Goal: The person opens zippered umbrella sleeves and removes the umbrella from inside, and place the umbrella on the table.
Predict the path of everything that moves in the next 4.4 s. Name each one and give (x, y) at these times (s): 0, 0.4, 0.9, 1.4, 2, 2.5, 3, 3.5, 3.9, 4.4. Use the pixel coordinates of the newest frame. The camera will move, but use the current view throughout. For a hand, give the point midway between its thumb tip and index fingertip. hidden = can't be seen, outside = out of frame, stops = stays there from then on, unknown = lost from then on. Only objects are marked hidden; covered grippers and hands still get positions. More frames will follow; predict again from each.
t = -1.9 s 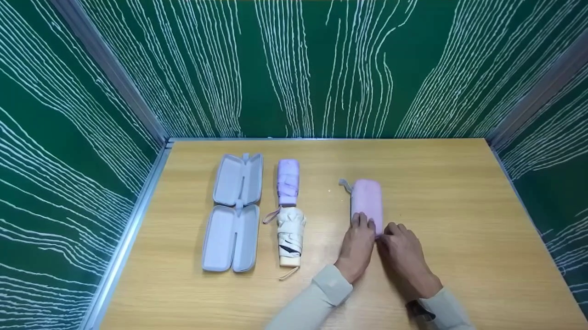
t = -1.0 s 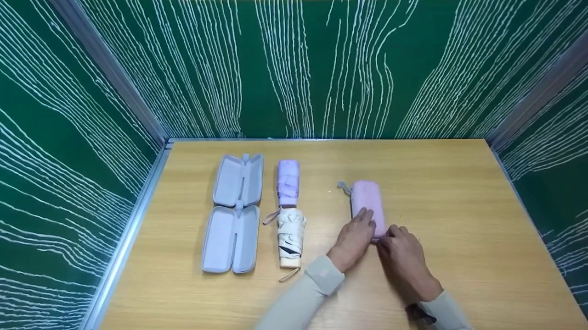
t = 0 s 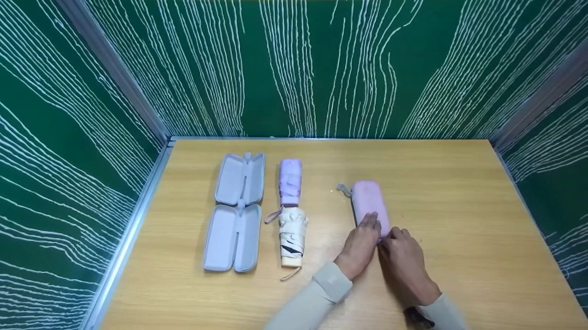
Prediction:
right hand: (393, 240) (395, 242) (396, 242) (398, 243) (399, 246) (400, 246) (403, 247) (406, 246) stops

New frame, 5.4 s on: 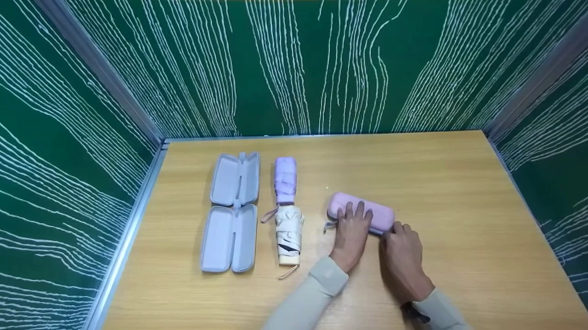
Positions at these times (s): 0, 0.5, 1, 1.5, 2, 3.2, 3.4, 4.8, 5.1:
left hand: (376, 214) (377, 216) (376, 215) (376, 214) (375, 213) (370, 214) (370, 215) (363, 214) (360, 210)
right hand: (400, 236) (394, 232) (392, 235) (387, 232) (381, 228) (371, 229) (378, 224) (386, 217) (386, 218)

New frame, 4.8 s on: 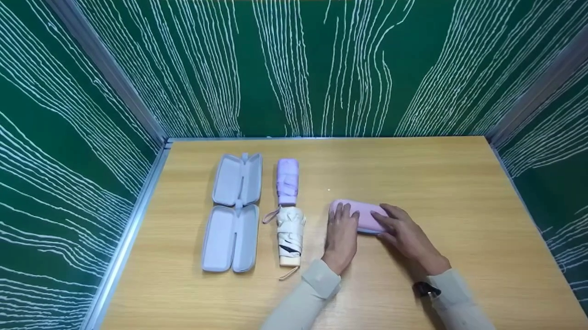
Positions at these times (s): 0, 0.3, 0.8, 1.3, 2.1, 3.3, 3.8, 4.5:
left hand: (365, 217) (361, 213) (362, 211) (372, 210) (372, 210) (373, 208) (373, 212) (373, 216)
right hand: (387, 221) (387, 222) (385, 223) (380, 227) (377, 232) (367, 233) (363, 235) (372, 236)

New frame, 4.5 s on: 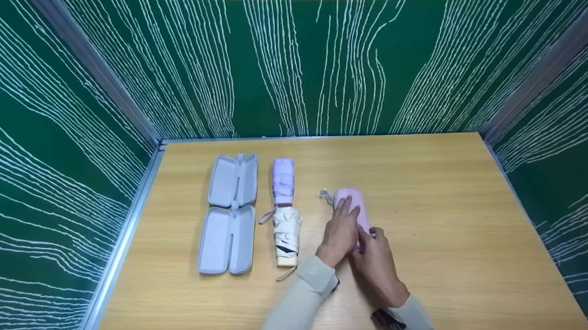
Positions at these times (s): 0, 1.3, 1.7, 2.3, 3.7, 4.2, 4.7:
left hand: (369, 214) (369, 222) (366, 220) (354, 218) (340, 220) stops
right hand: (368, 234) (379, 232) (381, 228) (379, 230) (391, 223) (376, 217) (368, 217)

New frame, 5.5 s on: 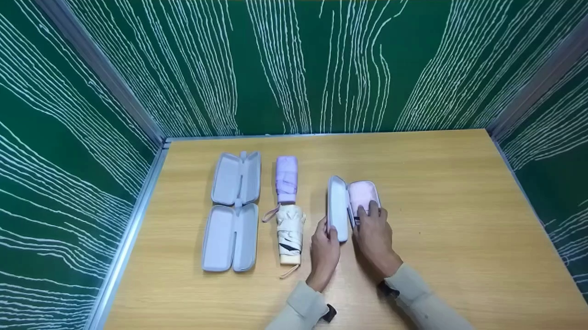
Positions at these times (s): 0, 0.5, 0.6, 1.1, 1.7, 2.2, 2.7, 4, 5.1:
pink zippered umbrella case: (353, 211) (352, 211) (352, 211) (352, 211) (354, 209) (354, 208) (349, 203) (341, 189) (339, 184)
pink folded umbrella: (365, 210) (365, 210) (365, 210) (365, 210) (369, 208) (371, 206) (380, 199) (400, 195) (397, 189)
left hand: (344, 220) (343, 220) (343, 220) (343, 219) (344, 217) (345, 217) (339, 211) (331, 197) (332, 192)
right hand: (371, 214) (373, 208) (373, 206) (371, 208) (377, 205) (380, 204) (389, 198) (409, 195) (405, 190)

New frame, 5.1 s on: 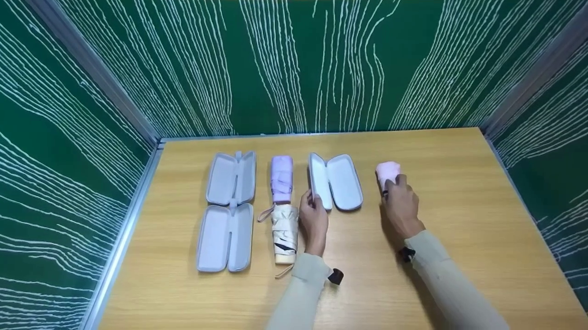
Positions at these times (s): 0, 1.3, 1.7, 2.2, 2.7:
right hand: (400, 188) (393, 181) stops

